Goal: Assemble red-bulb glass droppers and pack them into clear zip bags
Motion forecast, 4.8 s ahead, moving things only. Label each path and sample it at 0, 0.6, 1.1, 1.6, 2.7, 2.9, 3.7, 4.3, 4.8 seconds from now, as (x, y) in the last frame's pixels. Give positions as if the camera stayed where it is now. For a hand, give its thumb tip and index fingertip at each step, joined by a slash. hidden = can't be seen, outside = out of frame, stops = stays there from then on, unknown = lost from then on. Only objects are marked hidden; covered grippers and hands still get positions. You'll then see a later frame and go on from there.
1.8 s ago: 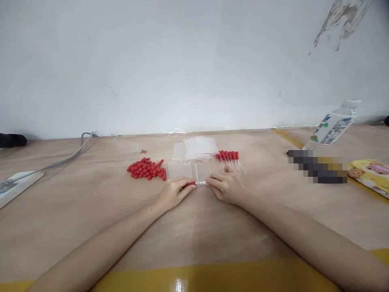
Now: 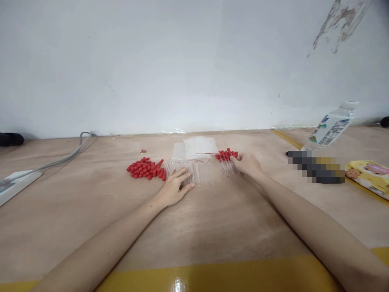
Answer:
red rubber bulb: hidden hidden hidden hidden (187, 176) (189, 178) (191, 182) (190, 185) (191, 181)
clear glass dropper tube: hidden hidden hidden (217, 162) (201, 176) (201, 178) (204, 181) (202, 184) (203, 181)
left hand: (193, 185)/(193, 172) (195, 186)/(197, 173) (194, 183)/(194, 172) (163, 161)/(156, 163) (191, 178)/(192, 176) (193, 180)/(194, 179) (195, 183)/(196, 182) (196, 186)/(197, 186) (194, 183)/(196, 178)
right hand: (232, 157)/(237, 166) (216, 173)/(224, 177) (219, 174)/(223, 181) (219, 167)/(221, 170) (208, 179)/(203, 177) (208, 180)/(204, 181) (210, 180)/(209, 181) (204, 184)/(204, 187) (208, 180)/(209, 183)

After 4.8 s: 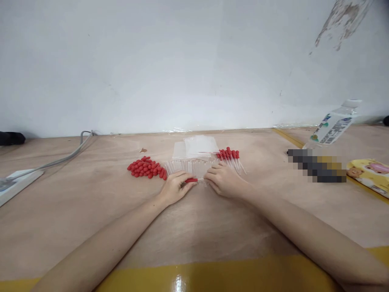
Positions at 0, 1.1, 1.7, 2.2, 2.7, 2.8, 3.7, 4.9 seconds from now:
red rubber bulb: hidden hidden hidden hidden (193, 172) (193, 171) (190, 170) (193, 182)
clear glass dropper tube: hidden hidden (228, 182) (218, 176) (207, 170) (207, 169) (204, 171) (204, 181)
left hand: (195, 182)/(196, 177) (195, 185)/(195, 171) (170, 173)/(163, 174) (162, 172)/(156, 181) (190, 175)/(190, 174) (189, 175)/(190, 173) (191, 174)/(186, 168) (197, 184)/(199, 184)
right hand: (208, 179)/(209, 182) (221, 168)/(223, 171) (227, 180)/(233, 183) unknown

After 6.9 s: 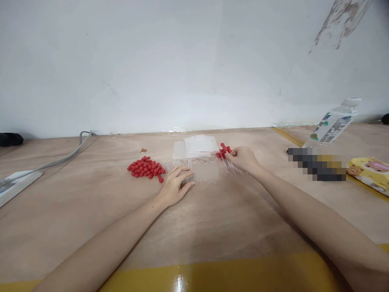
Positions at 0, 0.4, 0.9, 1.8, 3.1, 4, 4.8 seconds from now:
red rubber bulb: (160, 178) (160, 178) (160, 178) hidden (193, 179) (193, 184) (206, 166)
clear glass dropper tube: hidden hidden hidden (213, 172) (205, 181) (205, 183) (216, 171)
left hand: (193, 182)/(195, 174) (194, 183)/(194, 174) (211, 182)/(200, 170) (159, 181)/(159, 181) (196, 180)/(199, 179) (199, 187)/(200, 185) (194, 183)/(195, 170)
right hand: (228, 155)/(231, 162) (225, 156)/(229, 164) (218, 165)/(221, 168) (214, 174)/(215, 175) (209, 183)/(202, 181) (210, 182)/(209, 185) (219, 171)/(220, 178)

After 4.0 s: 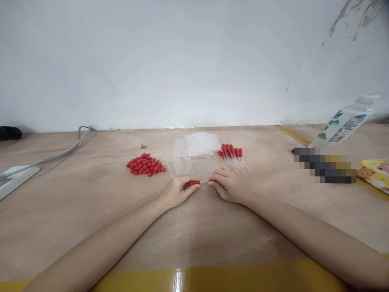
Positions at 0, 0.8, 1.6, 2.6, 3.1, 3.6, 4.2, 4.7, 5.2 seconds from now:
red rubber bulb: (194, 183) (207, 164) hidden hidden hidden hidden hidden hidden hidden
clear glass dropper tube: (206, 182) (218, 170) hidden hidden hidden hidden hidden hidden hidden
red rubber bulb: hidden hidden hidden (166, 153) (195, 187) (193, 179) (197, 184) stops
clear glass dropper tube: hidden hidden hidden (220, 160) (211, 175) (207, 179) stops
left hand: (200, 186)/(201, 184) (194, 182)/(196, 169) (188, 176)/(189, 166) (168, 157)/(164, 159) (199, 187)/(200, 187) (197, 180)/(199, 179) (199, 184)/(202, 185) stops
right hand: (211, 182)/(210, 185) (221, 170)/(221, 177) (220, 163)/(221, 167) (224, 165)/(219, 161) (217, 177)/(215, 178) (212, 182)/(208, 183) (212, 184)/(206, 186) (213, 181)/(206, 183) (212, 182)/(206, 183)

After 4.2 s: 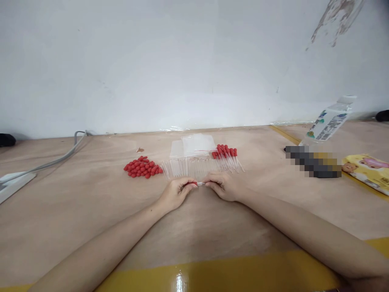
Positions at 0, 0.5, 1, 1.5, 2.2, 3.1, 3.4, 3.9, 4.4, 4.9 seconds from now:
clear glass dropper tube: hidden hidden hidden hidden hidden hidden hidden hidden (213, 162) (211, 170)
left hand: (195, 184)/(198, 185) (195, 182)/(196, 182) (196, 184)/(197, 183) (196, 184)/(198, 182) (197, 185)/(199, 183) (191, 183)/(193, 174) (191, 182)/(195, 173) (189, 179)/(191, 172) (158, 170)/(149, 174) (178, 168)/(177, 168)
right hand: (207, 183)/(202, 186) (209, 181)/(203, 183) (207, 181)/(202, 183) (210, 180)/(208, 181) (203, 183)/(205, 186) (219, 161)/(223, 167) (214, 162)/(221, 167) (216, 167)/(219, 171) (215, 163)/(219, 169) (213, 174)/(209, 171)

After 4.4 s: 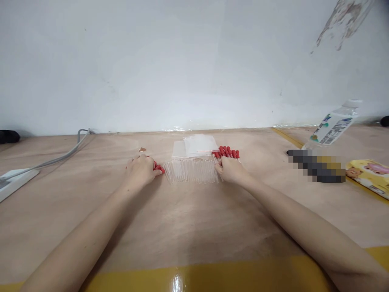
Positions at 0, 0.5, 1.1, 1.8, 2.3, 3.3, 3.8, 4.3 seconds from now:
red rubber bulb: hidden (185, 164) (194, 176) (194, 181) (194, 181) (193, 185) (227, 141) (237, 153)
clear glass dropper tube: (215, 163) (214, 171) (206, 178) (206, 182) (207, 180) (204, 184) (233, 153) (242, 163)
left hand: (160, 170)/(151, 174) (180, 168)/(180, 169) (197, 179)/(197, 176) (198, 184)/(199, 184) (199, 185)/(200, 180) (200, 187)/(201, 183) (190, 181)/(192, 176) (191, 183)/(195, 180)
right hand: (218, 165)/(221, 171) (215, 176)/(211, 172) (209, 182)/(207, 180) (209, 185)/(206, 185) (211, 183)/(209, 182) (206, 183)/(209, 190) (233, 155)/(231, 158) (236, 158)/(242, 163)

